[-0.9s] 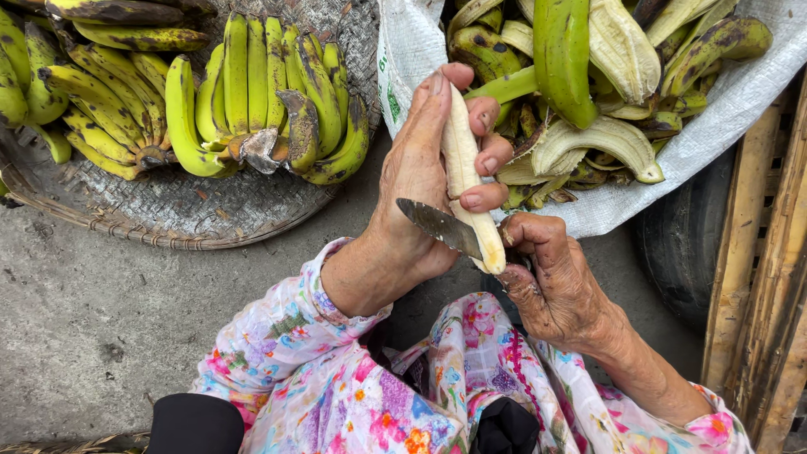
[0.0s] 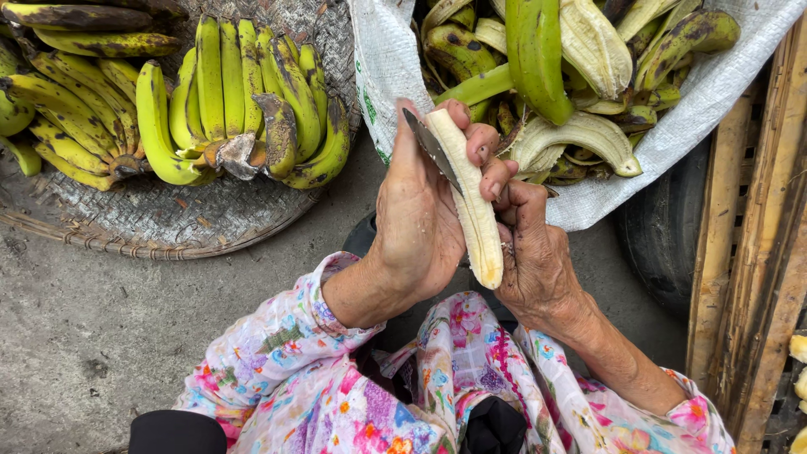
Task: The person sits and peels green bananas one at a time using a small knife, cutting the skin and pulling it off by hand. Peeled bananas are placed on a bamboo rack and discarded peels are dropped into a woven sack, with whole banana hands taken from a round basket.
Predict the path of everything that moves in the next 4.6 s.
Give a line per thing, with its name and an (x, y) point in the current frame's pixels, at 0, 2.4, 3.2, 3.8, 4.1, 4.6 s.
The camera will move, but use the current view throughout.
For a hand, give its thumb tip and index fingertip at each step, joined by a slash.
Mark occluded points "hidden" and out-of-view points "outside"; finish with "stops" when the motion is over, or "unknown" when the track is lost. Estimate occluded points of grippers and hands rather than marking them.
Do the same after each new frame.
small dark knife: (444, 164) hidden (625, 147) (612, 149) (613, 171) (642, 177)
bunch of green bananas: (242, 106) (242, 106) (227, 96) (204, 87) (212, 92) (223, 126)
left hand: (397, 104)/(460, 129) (234, 170)/(150, 65) (191, 64)/(197, 28) (285, 150)/(265, 82) (269, 137)/(268, 88) (214, 148)/(140, 103)
right hand: (489, 220)/(502, 194) (626, 122)/(635, 97) (598, 188)/(597, 176) (584, 195)/(582, 179) (587, 204)/(585, 188) (611, 207)/(613, 198)

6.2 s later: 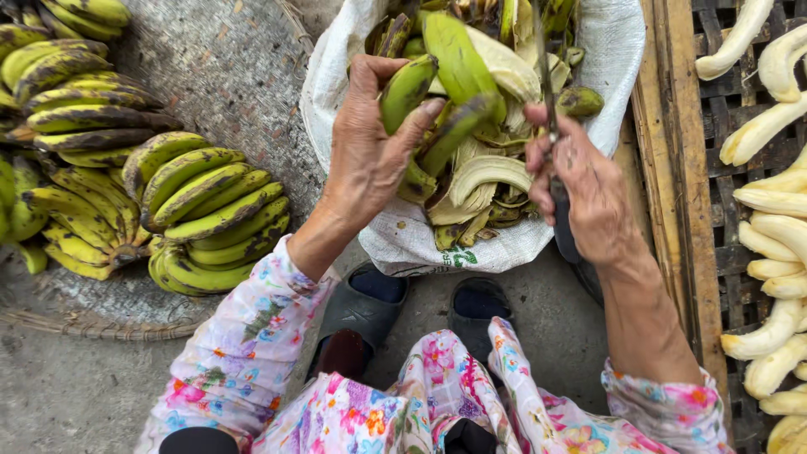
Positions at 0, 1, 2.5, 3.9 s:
small dark knife: (551, 132) (526, 184) (592, 169) (655, 143)
banana: (406, 95) (451, 232) (458, 198) (413, 199)
green banana peel: hidden hidden (502, 216) (536, 118)
left hand: (439, 99)/(416, 62) (484, 242)/(458, 196) (471, 226)/(469, 173) (422, 165)/(441, 138)
right hand: (554, 150)/(527, 114) (552, 227)/(524, 185) (536, 214)/(524, 203) (577, 162)/(568, 152)

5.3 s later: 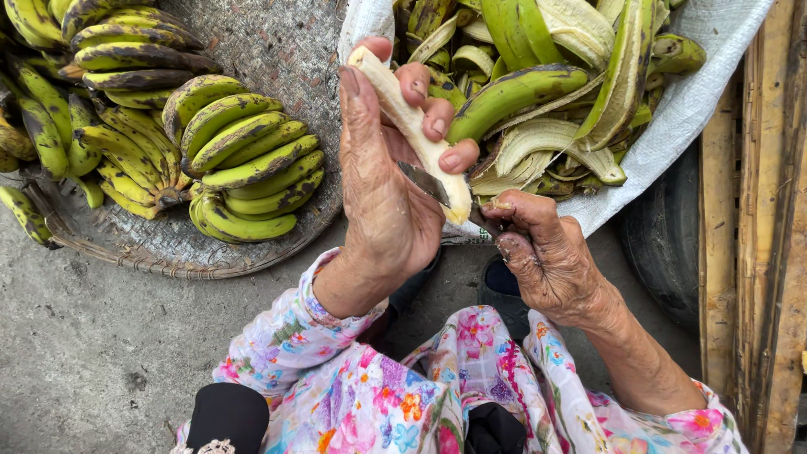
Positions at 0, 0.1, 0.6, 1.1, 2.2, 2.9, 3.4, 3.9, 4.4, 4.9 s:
small dark knife: (464, 209) (449, 200) (457, 187) (442, 162) (721, 126) (668, 142) (636, 152) (650, 143) (482, 200) (525, 196)
banana: (414, 129) (422, 142) (466, 179) (472, 198) (640, 150) hidden hidden hidden hidden hidden
banana: hidden hidden hidden hidden hidden hidden hidden (104, 202) (466, 186) (487, 221)
left hand: (343, 85)/(382, 59) (354, 90)/(397, 68) (407, 105)/(452, 107) (420, 132)/(464, 129) (467, 193)/(449, 96) (266, 140)/(228, 102) (235, 166)/(226, 141) (89, 188)/(32, 176) (463, 192)/(468, 156) (514, 256)/(486, 186)
right hand: (502, 237)/(501, 203) (499, 234)/(501, 203) (505, 226)/(510, 195) (492, 213)/(501, 178) (671, 153)/(680, 126) unknown

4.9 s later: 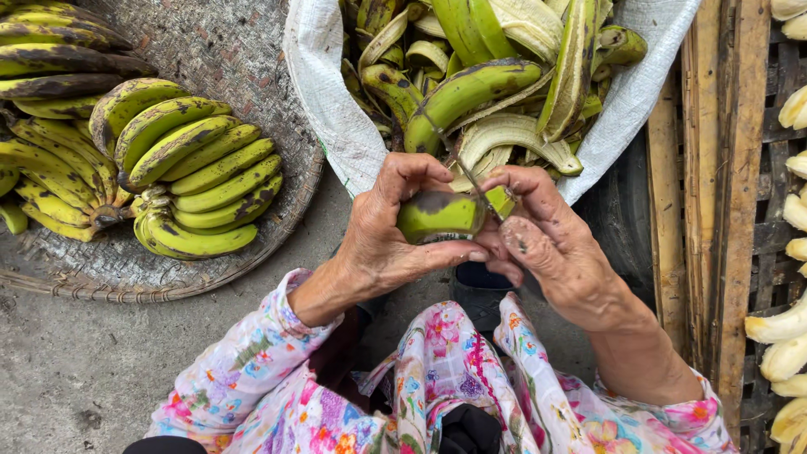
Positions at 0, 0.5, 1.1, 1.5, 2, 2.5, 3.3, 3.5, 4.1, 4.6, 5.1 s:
small dark knife: (477, 189) (552, 145) (525, 173) (542, 141) (657, 135) (506, 136) (612, 145) (613, 135) (500, 187) (425, 222) (411, 240)
banana: (444, 214) (388, 169) (452, 201) (451, 205) (304, 128) (415, 168) (458, 197) (469, 218) (403, 187) (343, 138) (340, 152)
banana peel strip: hidden hidden (508, 179) (473, 187) (544, 129) (430, 117) stops
green banana peel: hidden hidden hidden hidden hidden hidden (445, 169) (452, 169) (545, 74) (527, 77) (527, 77)
left hand: (471, 245)/(441, 181) (438, 178)/(405, 121) (464, 215)/(461, 171) (467, 219)/(451, 184) (222, 101)/(254, 57) (410, 134)/(420, 76) (470, 202)/(431, 119) (456, 197)/(444, 139) (375, 139)/(385, 107) (246, 87)/(277, 54) (213, 94)/(292, 76)
right hand: (509, 224)/(488, 182) (548, 191)/(551, 134) (482, 195)/(480, 172) (491, 178)/(479, 175) (618, 124)/(623, 126) (450, 203)/(449, 180) (507, 187)/(517, 176) (509, 192)/(506, 179) (589, 126)/(588, 100) (469, 257)/(454, 221) (454, 262)/(452, 229)

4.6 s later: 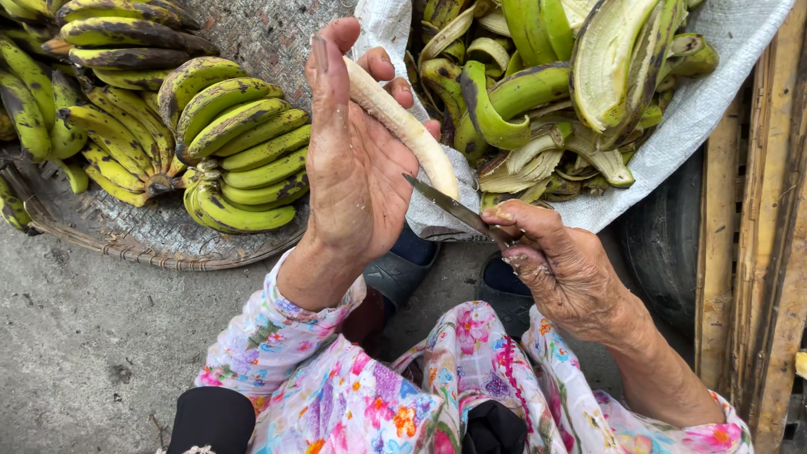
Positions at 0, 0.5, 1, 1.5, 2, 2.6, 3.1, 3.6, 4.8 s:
small dark knife: (469, 217) (453, 234) (452, 240) (441, 221) (445, 219) (432, 179) (550, 162) (795, 166) (577, 152)
banana: (523, 91) (523, 91) (523, 91) (523, 91) (523, 91) (523, 91) (523, 91) (523, 91) (557, 129)
banana: (403, 124) (400, 137) (414, 151) (445, 191) (455, 197) (461, 213) (460, 210) (729, 165) hidden
left hand: (321, 65)/(351, 35) (290, 68)/(363, 58) (318, 88)/(388, 82) (356, 108)/(426, 116) (410, 113)/(435, 136) (353, 124)/(428, 158) (474, 177)/(473, 125) (453, 172)/(427, 97) (559, 162)/(567, 100)
right hand: (510, 257)/(499, 218) (494, 260)/(497, 226) (488, 262)/(496, 230) (482, 241)/(494, 214) (488, 235)/(496, 216) (473, 225)/(492, 192) (533, 208)/(555, 167) (710, 159)/(724, 128) (612, 204)/(678, 90)

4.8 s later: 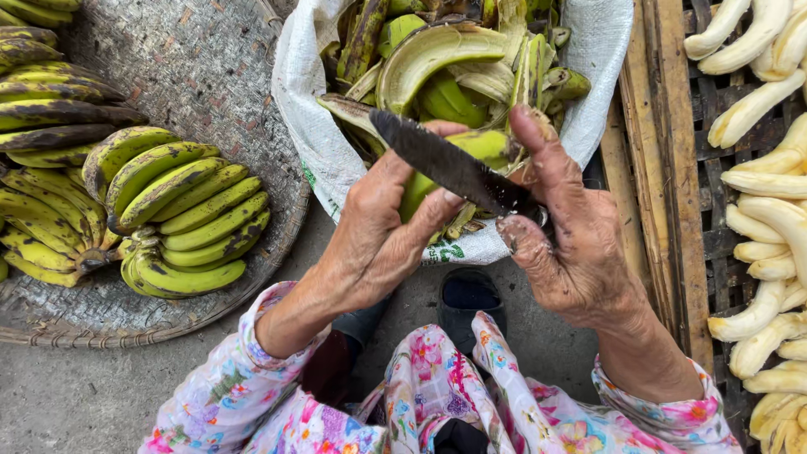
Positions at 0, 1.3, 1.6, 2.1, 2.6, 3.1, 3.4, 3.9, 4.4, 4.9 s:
small dark knife: (473, 179) (546, 182) (604, 194) (468, 185) (538, 181) (605, 148) (515, 193) (404, 248) (390, 257) (383, 245)
banana: (454, 161) (315, 162) (215, 133) (401, 199) (415, 207) (371, 205) (332, 170) (308, 169) (331, 189) (371, 218)
banana peel strip: hidden (451, 188) (519, 157) hidden hidden hidden hidden hidden hidden hidden
green banana peel: hidden hidden hidden (433, 204) (450, 209) (501, 132) (424, 134) (390, 167) stops
left hand: (461, 189)/(457, 136) (261, 156)/(297, 139) (147, 130)/(181, 99) (399, 204)/(394, 156) (439, 242)/(412, 165) (396, 200)/(384, 127) (275, 128)/(285, 87) (236, 133)/(247, 103) (270, 149)/(289, 119) (316, 157)/(351, 138)
right hand: (510, 220)/(539, 120) (551, 239)/(535, 205) (609, 200)/(578, 175) (452, 227)/(449, 205) (477, 207)/(485, 195) (545, 154)/(549, 120) (490, 199)/(485, 155) (447, 275)/(431, 240) (440, 274)/(435, 245) (434, 258)/(433, 237)

